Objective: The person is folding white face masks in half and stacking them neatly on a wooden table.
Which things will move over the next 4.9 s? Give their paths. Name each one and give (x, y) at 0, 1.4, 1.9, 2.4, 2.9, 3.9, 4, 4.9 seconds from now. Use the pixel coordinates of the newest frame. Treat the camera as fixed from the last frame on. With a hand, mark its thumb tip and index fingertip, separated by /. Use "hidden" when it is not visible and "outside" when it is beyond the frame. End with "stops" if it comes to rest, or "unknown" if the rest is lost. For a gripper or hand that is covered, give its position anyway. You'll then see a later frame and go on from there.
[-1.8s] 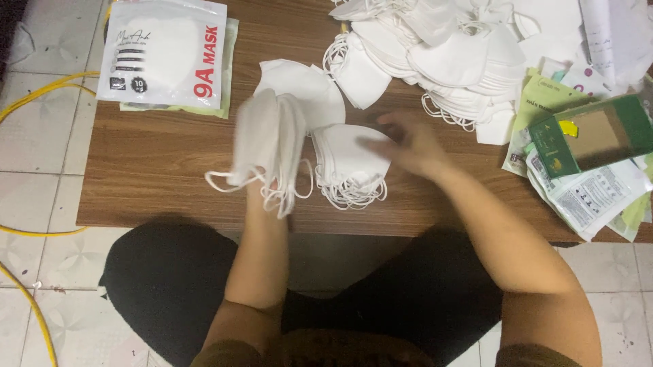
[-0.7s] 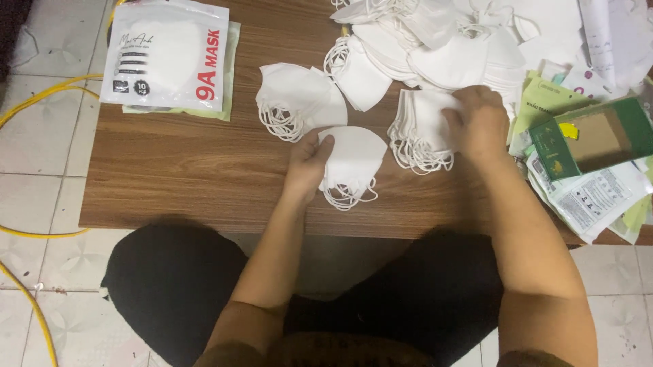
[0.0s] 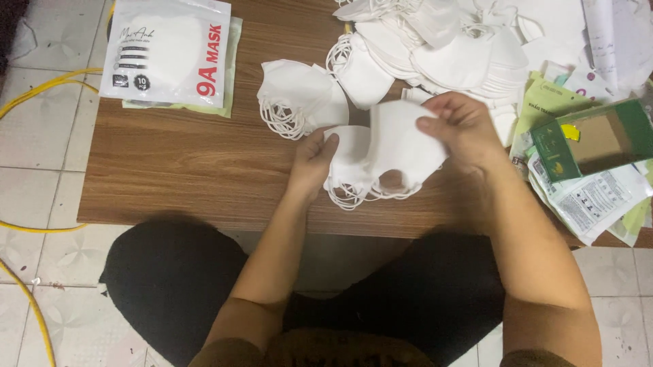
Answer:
stack of white face masks: (350, 161) (359, 171) (367, 180) (365, 172) (365, 171) (357, 170) (356, 171) (367, 168)
white face mask: (406, 143) (364, 163) (375, 175) (368, 167) (368, 166) hidden hidden hidden
white face mask: hidden hidden hidden hidden (427, 126) (378, 156) (372, 158) (370, 164)
left hand: (335, 135)/(341, 128) (342, 142)/(353, 137) (351, 146)/(361, 144) (347, 146)/(353, 141) (344, 144)/(350, 143) (335, 139)/(341, 134) (335, 138)/(342, 133) (344, 141)/(347, 137)
right hand: (417, 121)/(425, 106) (373, 138)/(370, 130) (375, 154)/(375, 150) (413, 122)/(412, 113) (431, 131)/(450, 109) (384, 143)/(388, 139) (379, 145)/(384, 142) (426, 131)/(445, 109)

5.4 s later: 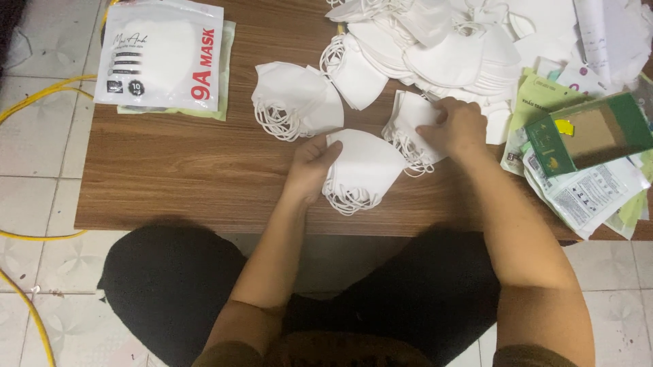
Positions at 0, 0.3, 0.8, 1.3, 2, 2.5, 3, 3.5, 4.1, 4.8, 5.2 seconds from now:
white face mask: (418, 123) (419, 125) (421, 105) (370, 161) (367, 164) (365, 164) hidden hidden hidden hidden hidden
white face mask: hidden hidden hidden hidden hidden (419, 123) (393, 149) (368, 163) (366, 163) hidden hidden
white face mask: hidden hidden hidden hidden hidden hidden hidden hidden (418, 126) (423, 111) (383, 158)
right hand: (423, 131)/(437, 111) (424, 132)/(439, 110) (441, 91)/(444, 90) (376, 144)/(379, 143) (420, 123)/(426, 110) (423, 128)/(438, 103) (398, 132)/(401, 125) (370, 147)/(374, 145) (417, 136)/(439, 110) (439, 102)/(447, 95) (387, 144)/(391, 138)

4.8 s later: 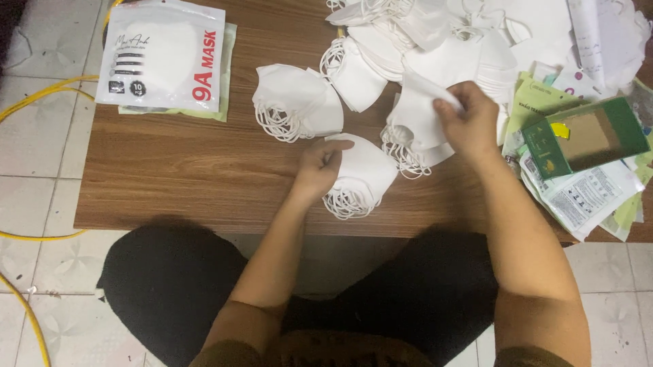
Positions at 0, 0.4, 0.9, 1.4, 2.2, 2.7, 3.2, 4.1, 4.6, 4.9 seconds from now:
stack of white face masks: (361, 171) (356, 176) (362, 170) (360, 173) (353, 168) (363, 179) (348, 155) (357, 171) (353, 167) (355, 174)
white face mask: (422, 112) (383, 159) (367, 164) (365, 168) hidden hidden hidden hidden hidden hidden
white face mask: hidden hidden hidden (416, 127) (399, 162) (380, 173) (348, 148) (359, 164) hidden hidden
white face mask: hidden hidden hidden hidden hidden hidden (414, 138) (409, 137) (415, 133) (376, 167)
left hand: (338, 154)/(352, 145) (342, 144)/(347, 136) (341, 143)/(344, 144) (341, 148)/(341, 147) (334, 140)/(340, 134) (351, 152)/(355, 145) (302, 130)/(312, 124) (333, 139)/(340, 139) stops
right hand: (439, 104)/(447, 97) (388, 145)/(391, 139) (412, 129)/(416, 118) (418, 137)/(436, 110) (399, 144)/(403, 132) (375, 159)/(379, 148) (423, 122)/(425, 114) (411, 142)/(423, 120) (424, 117)/(429, 105) (374, 148)/(377, 145)

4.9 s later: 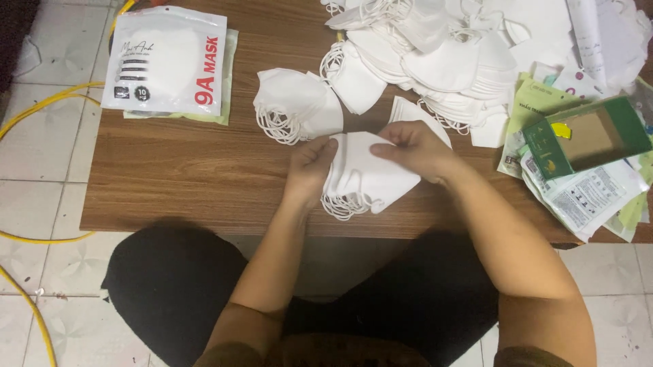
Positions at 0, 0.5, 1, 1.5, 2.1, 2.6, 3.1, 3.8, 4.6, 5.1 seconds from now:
white face mask: (375, 169) (371, 176) (362, 167) (358, 166) hidden hidden hidden hidden hidden hidden
white face mask: hidden hidden hidden (414, 128) (392, 148) (362, 169) (360, 167) hidden hidden hidden
white face mask: hidden hidden hidden hidden hidden hidden (410, 125) (419, 113) (366, 169) (361, 165)
right hand: (373, 150)/(376, 147) (364, 155)/(367, 155) (422, 129)/(430, 111) (423, 141)/(436, 118) (396, 132)/(402, 121) (362, 152)/(364, 150) (415, 138)/(425, 123) (438, 95)/(442, 91) (363, 151)/(364, 150) (418, 140)/(431, 122)

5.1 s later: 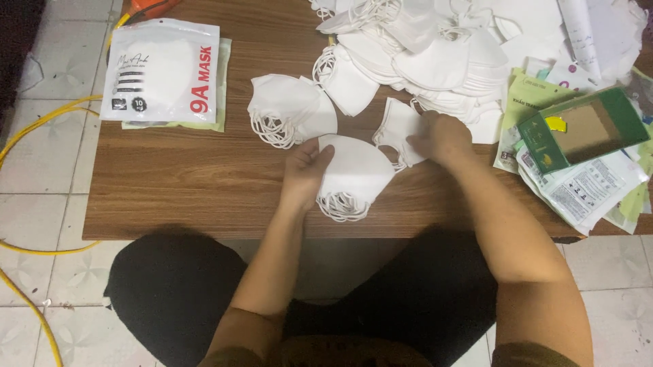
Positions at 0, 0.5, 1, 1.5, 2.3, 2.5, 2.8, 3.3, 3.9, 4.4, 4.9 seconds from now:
white face mask: (406, 127) (406, 125) (376, 166) (363, 173) (363, 171) (362, 173) hidden hidden hidden hidden hidden
white face mask: hidden hidden hidden hidden (405, 130) (405, 130) (403, 130) (387, 148) (362, 174) (363, 176) hidden
white face mask: hidden hidden hidden hidden hidden hidden hidden hidden hidden (405, 130) (388, 140)
left hand: (328, 147)/(331, 141) (330, 149)/(331, 141) (329, 147)/(331, 141) (335, 149)/(335, 143) (339, 162)/(344, 150) (339, 163)/(344, 150) (339, 165)/(348, 155) (333, 156)/(341, 148) (334, 153)/(337, 154) (341, 157)/(339, 154) (324, 142)/(330, 138)
right hand: (414, 141)/(427, 123) (418, 113)/(424, 103) (377, 149)/(380, 148) (365, 155)/(366, 155) (413, 137)/(425, 119) (410, 142)/(428, 121) (412, 140)/(424, 119) (391, 143)/(395, 135) (400, 135)/(403, 129) (419, 137)/(426, 123) (398, 132)/(401, 128)

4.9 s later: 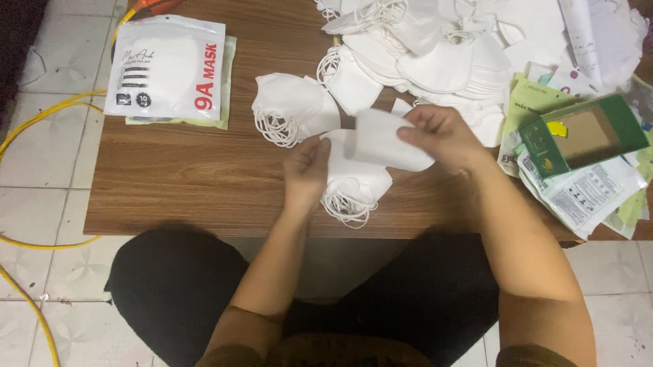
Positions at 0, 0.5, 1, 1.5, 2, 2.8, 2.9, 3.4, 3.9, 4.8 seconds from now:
stack of white face masks: (355, 177) (345, 182) (358, 180) (360, 176) (358, 174) (357, 178) (358, 178) (360, 186) (382, 163) (422, 124)
white face mask: (390, 141) (382, 162) (372, 169) (365, 168) (361, 167) hidden hidden hidden hidden hidden
white face mask: hidden hidden hidden (403, 129) (414, 106) (368, 170) (367, 170) (321, 149) (321, 153) (355, 166)
left hand: (326, 141)/(332, 137) (326, 140)/(333, 138) (334, 147)/(339, 141) (318, 141)/(326, 138) (324, 140)/(333, 137) (329, 146)/(336, 141) (331, 146)/(337, 142) (274, 129)/(279, 126) (281, 132)/(285, 130) (327, 143)/(333, 140)
right hand: (400, 133)/(403, 129) (391, 139)/(392, 133) (377, 147)/(380, 144) (410, 135)/(423, 122) (421, 110)/(431, 101) (367, 160)/(368, 148) (365, 162)/(366, 149) (365, 146)/(369, 130) (376, 159)/(387, 135) (436, 120)/(445, 112)

